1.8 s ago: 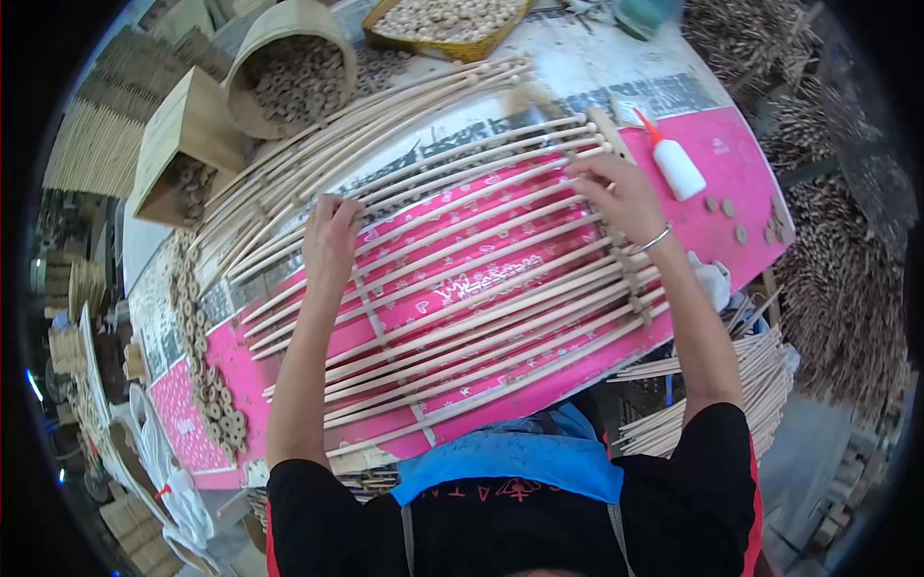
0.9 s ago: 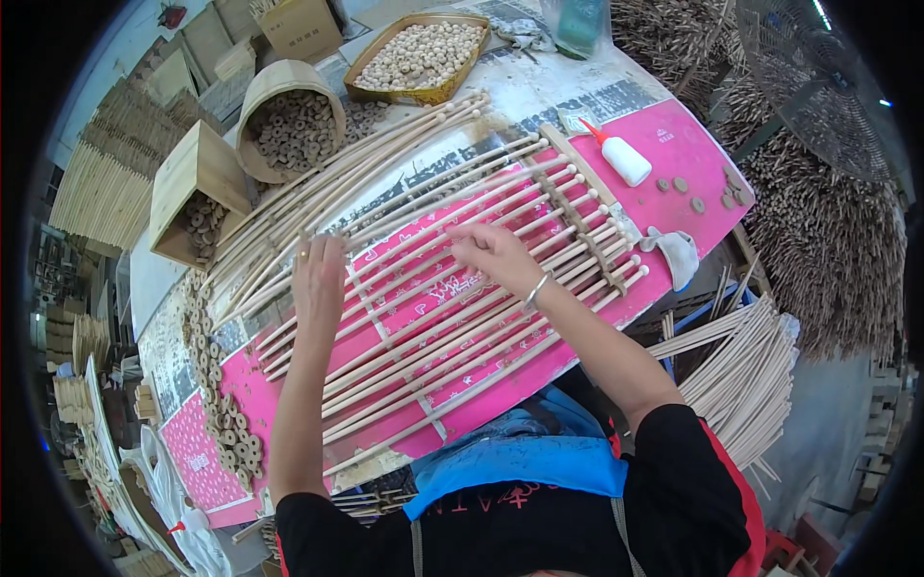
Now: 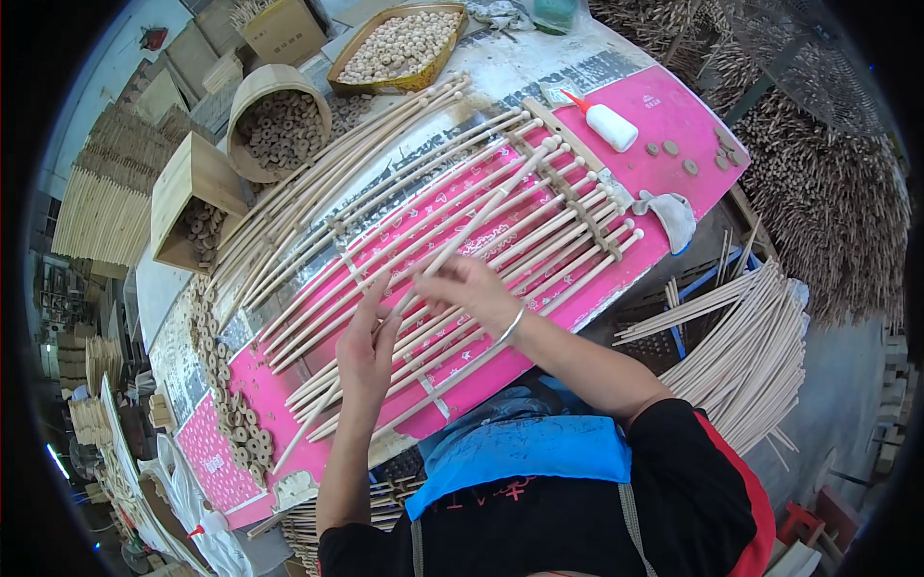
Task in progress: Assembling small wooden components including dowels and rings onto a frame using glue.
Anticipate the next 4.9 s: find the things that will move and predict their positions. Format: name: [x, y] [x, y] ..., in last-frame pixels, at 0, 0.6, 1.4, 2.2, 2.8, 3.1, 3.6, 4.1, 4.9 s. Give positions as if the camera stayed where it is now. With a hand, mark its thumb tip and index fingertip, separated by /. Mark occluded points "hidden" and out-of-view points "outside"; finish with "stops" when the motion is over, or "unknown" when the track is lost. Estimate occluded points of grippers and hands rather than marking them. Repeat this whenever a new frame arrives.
ball-tipped wooden dowel with ring: [407, 299] [398, 314] [410, 301] [433, 261] [433, 261] [433, 261] hidden hidden hidden
ball-tipped wooden dowel with ring: [372, 202] [372, 202] [372, 202] [372, 202] [380, 203] [372, 203] [408, 272] [412, 306] [413, 308]
left hand: [395, 320]/[383, 274] [382, 343]/[382, 320] [391, 328]/[394, 306] [412, 225]/[415, 210] [362, 223]/[368, 202] [353, 228]/[361, 209] [344, 345]/[339, 324] [406, 323]/[387, 270] [396, 329]/[400, 308]
right hand: [419, 282]/[409, 274] [498, 215]/[481, 211] [519, 206]/[513, 215] [528, 213]/[514, 211] [518, 230]/[504, 229] [483, 230]/[470, 224] [453, 218]/[438, 231] [414, 316]/[400, 301] [502, 227]/[494, 224]

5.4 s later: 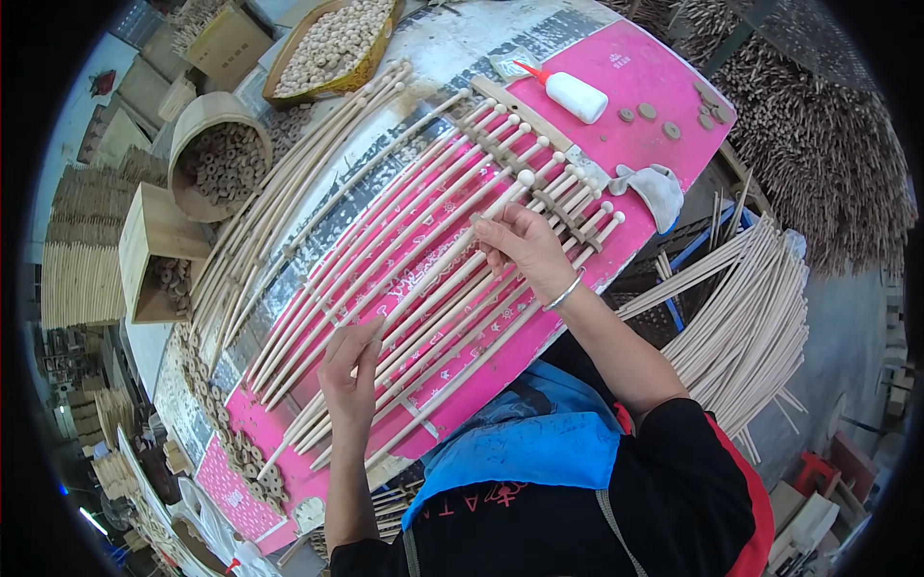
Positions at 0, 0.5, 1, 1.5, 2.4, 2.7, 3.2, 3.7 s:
ball-tipped wooden dowel with ring: [390, 320] [396, 258] [402, 251] [390, 248] hidden hidden hidden hidden
ball-tipped wooden dowel with ring: [328, 206] [328, 206] [328, 206] [328, 211] [359, 332] [364, 333] [368, 354] [366, 348]
left hand: [375, 342]/[378, 320] [395, 267]/[398, 249] [404, 257]/[410, 234] [299, 249]/[302, 226] [332, 386]/[316, 359] [355, 357]/[321, 312] [353, 385]/[331, 343] [351, 382]/[344, 348]
right hand: [477, 222]/[477, 232] [521, 208]/[510, 208] [502, 238]/[487, 237] [486, 260]/[475, 261] [376, 262]/[378, 282] [361, 300]/[358, 304] [407, 259]/[394, 256] [424, 259]/[413, 245]

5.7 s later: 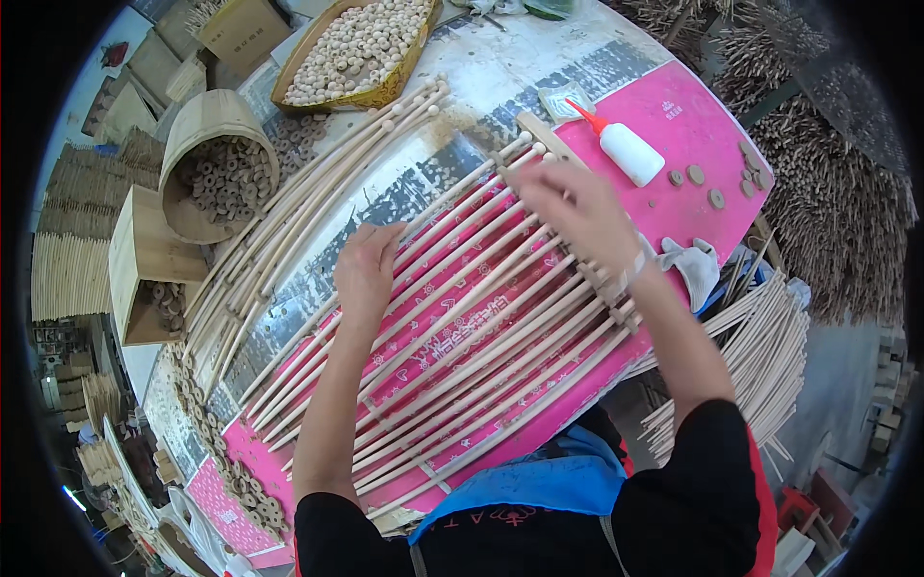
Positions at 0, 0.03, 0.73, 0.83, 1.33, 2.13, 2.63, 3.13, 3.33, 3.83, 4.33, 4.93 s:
white glue bottle with red nozzle: [630, 153] [630, 153] [630, 153] [630, 153] [630, 153] [624, 151] [624, 151] [628, 153] [630, 151] [610, 128] [506, 139] [495, 141]
ball-tipped wooden dowel with ring: hidden hidden hidden hidden hidden [299, 236] [329, 256] [339, 259] [339, 259] [330, 249] [328, 255] [325, 256]
ball-tipped wooden dowel with ring: hidden hidden hidden hidden hidden hidden [340, 240] [320, 230] [337, 254] [331, 241] stops
left hand: [395, 241]/[398, 228] [395, 241]/[399, 227] [396, 239]/[402, 227] [397, 241]/[401, 225] [304, 242]/[297, 205] [298, 242]/[299, 214] [355, 250]/[358, 221] [315, 243]/[318, 222] [332, 270]/[332, 234] [332, 247]/[331, 217] [336, 256]/[330, 234] [338, 257]/[334, 238]
right hand: [523, 204]/[512, 194] [527, 177]/[517, 167] [503, 160]/[496, 152] [505, 160]/[498, 153] [560, 143]/[553, 133] [629, 152]/[621, 143] [627, 153]/[619, 144] [637, 149]/[633, 139] [635, 155]/[645, 126] [611, 154]/[621, 116] [527, 158]/[514, 115] [511, 153]/[506, 120]

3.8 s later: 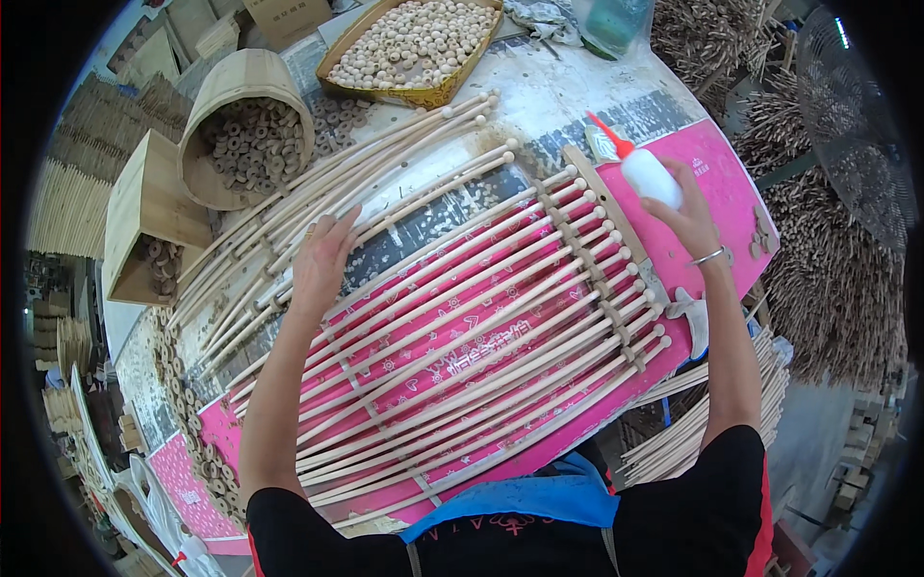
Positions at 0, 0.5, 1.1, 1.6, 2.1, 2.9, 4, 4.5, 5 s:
white glue bottle with red nozzle: [648, 176] [556, 169] [544, 168] [546, 172] [556, 179] [665, 202] [665, 216] stops
ball-tipped wooden dowel with ring: [354, 242] [352, 248] [347, 248] [346, 249] [349, 248] [357, 243] [362, 399] [387, 448] [398, 490]
ball-tipped wooden dowel with ring: [351, 234] [351, 240] [347, 239] [346, 240] [348, 239] [331, 240] stops
left hand: [352, 240]/[357, 209] [356, 251]/[354, 227] [358, 252]/[356, 231] [357, 251]/[357, 231] [358, 250]/[356, 230] [350, 259]/[353, 239] [311, 428]/[288, 402] [385, 431]/[379, 410] [379, 471]/[367, 442]
right hand: [644, 201]/[658, 165] [571, 190]/[565, 146] [556, 183]/[555, 149] [555, 184]/[554, 155] [566, 191]/[564, 158] [660, 211]/[674, 191] [510, 280]/[485, 293] [409, 397]/[391, 383] [450, 415]/[430, 391]

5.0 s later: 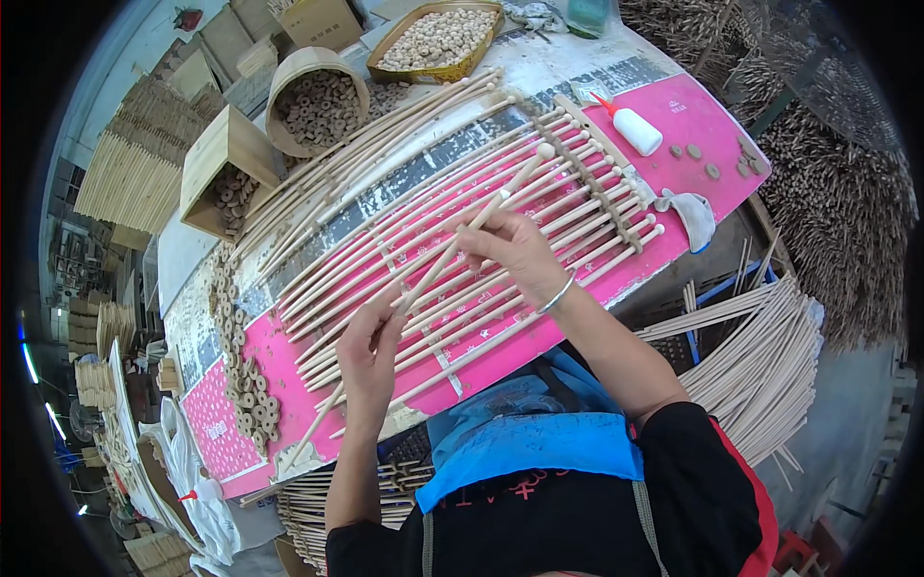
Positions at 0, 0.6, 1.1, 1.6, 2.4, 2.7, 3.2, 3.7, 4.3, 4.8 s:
ball-tipped wooden dowel with ring: [411, 299] [410, 308] [412, 302] [414, 297] [414, 289] [418, 288] [421, 279] stops
left hand: [401, 319]/[394, 285] [398, 332]/[398, 310] [396, 326]/[398, 308] [399, 318]/[401, 300] [396, 314]/[398, 296] [400, 309]/[403, 289] [401, 302]/[405, 281] stops
right hand: [459, 237]/[446, 229] [484, 210]/[473, 207] [493, 214]/[482, 208] [502, 205]/[489, 206] [507, 207]/[492, 202] [505, 211]/[496, 211] [505, 206]/[494, 193] [512, 198]/[503, 202] [518, 190]/[506, 200] [507, 200]/[500, 202]

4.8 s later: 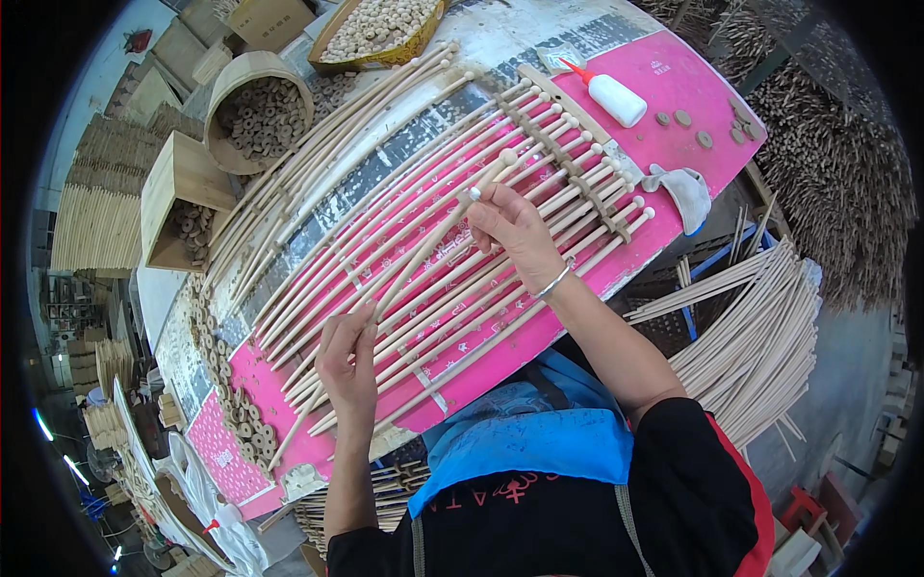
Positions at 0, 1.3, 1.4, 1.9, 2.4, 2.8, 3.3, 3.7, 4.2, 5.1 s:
ball-tipped wooden dowel with ring: [383, 304] [384, 303] [386, 301] [385, 300] [383, 296] [386, 288] [385, 263] [363, 179] [389, 164] [391, 177]
ball-tipped wooden dowel with ring: [338, 175] [338, 175] [338, 175] [338, 175] [338, 175] [338, 175] [338, 175] [338, 175] [338, 175] [370, 156]
left hand: [369, 327]/[370, 307] [369, 327]/[369, 307] [370, 325]/[371, 305] [371, 325]/[371, 305] [371, 317]/[371, 299] [373, 309]/[373, 289] [371, 283]/[374, 262] [372, 177]/[373, 167] [398, 161]/[400, 150] [393, 147]/[400, 129]
right hand: [470, 203]/[463, 204] [493, 183]/[484, 183] [484, 195]/[474, 192] [467, 213]/[459, 206] [466, 209]/[459, 205] [471, 198]/[464, 199] [478, 165]/[477, 179] [509, 155]/[499, 161] [547, 115]/[535, 118] [521, 94]/[515, 100]

